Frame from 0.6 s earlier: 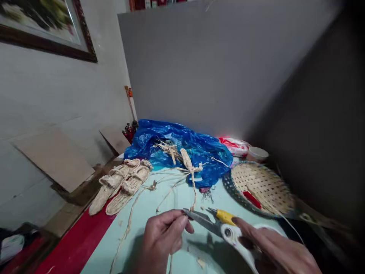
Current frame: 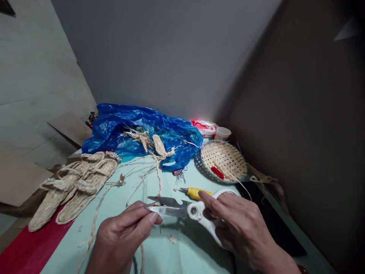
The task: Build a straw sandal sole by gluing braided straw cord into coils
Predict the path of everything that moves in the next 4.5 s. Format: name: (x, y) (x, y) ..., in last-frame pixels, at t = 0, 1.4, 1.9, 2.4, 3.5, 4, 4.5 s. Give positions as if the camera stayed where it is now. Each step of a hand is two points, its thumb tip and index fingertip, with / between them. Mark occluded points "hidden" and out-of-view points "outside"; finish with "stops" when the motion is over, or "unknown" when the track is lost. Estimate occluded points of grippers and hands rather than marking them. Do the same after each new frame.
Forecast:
white-handled scissors: (194, 211) (196, 208) (193, 215) (192, 216) (190, 213) (186, 209) (187, 211)
right hand: (226, 219)/(200, 196) (218, 223)/(198, 201) (219, 218)/(198, 197) (216, 217)/(198, 195) (213, 221)/(195, 198) (214, 220)/(193, 199) (217, 224)/(195, 203)

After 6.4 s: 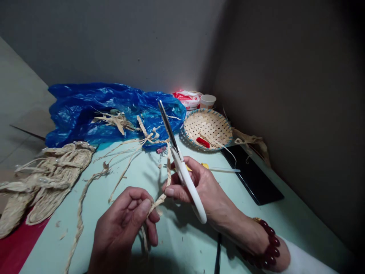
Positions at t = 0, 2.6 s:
white-handled scissors: (177, 158) (184, 190)
braided straw cord with coiled sole: (168, 184) (144, 173)
left hand: (154, 195)/(150, 207) (129, 184)/(121, 194)
right hand: (159, 198)/(171, 168) (220, 192)/(189, 181)

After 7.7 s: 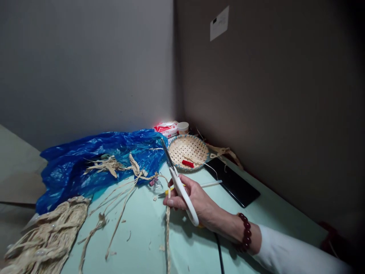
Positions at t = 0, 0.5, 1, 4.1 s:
white-handled scissors: (176, 177) (169, 160) (171, 168) (174, 163)
braided straw cord with coiled sole: (169, 199) (163, 185) (162, 204) (158, 198)
right hand: (163, 208)/(172, 189) (157, 200)/(166, 171) (156, 207)/(164, 173) (163, 185)/(165, 171)

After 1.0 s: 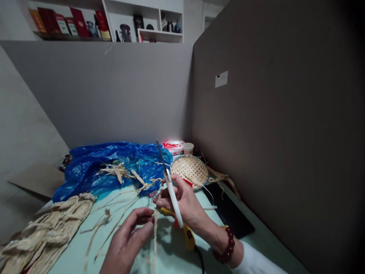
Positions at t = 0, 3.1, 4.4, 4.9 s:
white-handled scissors: (169, 180) (173, 178) (163, 205) (174, 180)
braided straw cord with coiled sole: (156, 209) (154, 205) hidden (142, 197)
left hand: (150, 218)/(149, 215) (147, 215)/(149, 225) unknown
right hand: (152, 207)/(163, 184) (160, 194)/(165, 184) (178, 200)/(161, 189) (166, 190)/(168, 185)

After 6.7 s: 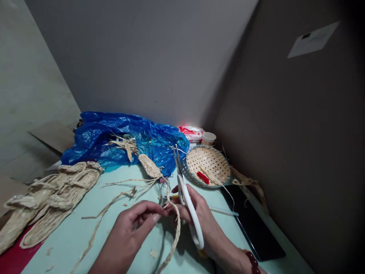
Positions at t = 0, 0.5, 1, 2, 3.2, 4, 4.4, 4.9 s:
white-handled scissors: (182, 186) (192, 178) (193, 179) (206, 172) (203, 171) (212, 166) stops
braided straw cord with coiled sole: (175, 207) (177, 203) (174, 204) (166, 201) (167, 174) (189, 190) (192, 186) (193, 190)
loose straw strands: (131, 187) (131, 187) (151, 179) (135, 86) (130, 141) stops
left hand: (159, 209)/(161, 212) (158, 184)/(155, 175) (159, 178)/(156, 172) (148, 68)/(154, 64) (166, 170)/(171, 157) (183, 189)/(182, 173) (182, 185)/(176, 169) (182, 185)/(175, 180)
right hand: (167, 206)/(175, 196) (178, 192)/(181, 186) (176, 194)/(181, 187) (191, 180)/(194, 176) (189, 181)/(193, 177) (199, 202)/(194, 181) (200, 192)/(195, 176) (196, 189)/(195, 175)

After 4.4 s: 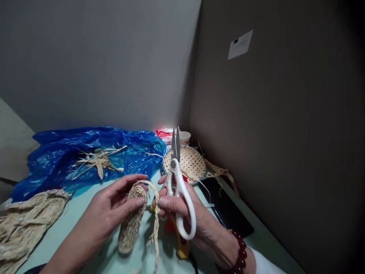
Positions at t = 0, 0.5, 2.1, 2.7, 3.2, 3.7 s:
white-handled scissors: (175, 166) (176, 167) (158, 197) (161, 193) (161, 194) (161, 187)
braided straw cord with coiled sole: (156, 195) (157, 198) (117, 189) (117, 187) (119, 187) (122, 187)
left hand: (146, 195)/(145, 179) (146, 196)/(143, 191) (118, 193)/(118, 188) (114, 193)/(116, 191) unknown
right hand: (157, 201)/(161, 183) (156, 198)/(163, 181) (177, 208)/(159, 183) (176, 197)/(162, 178) (178, 195)/(164, 175) (177, 193)/(163, 184)

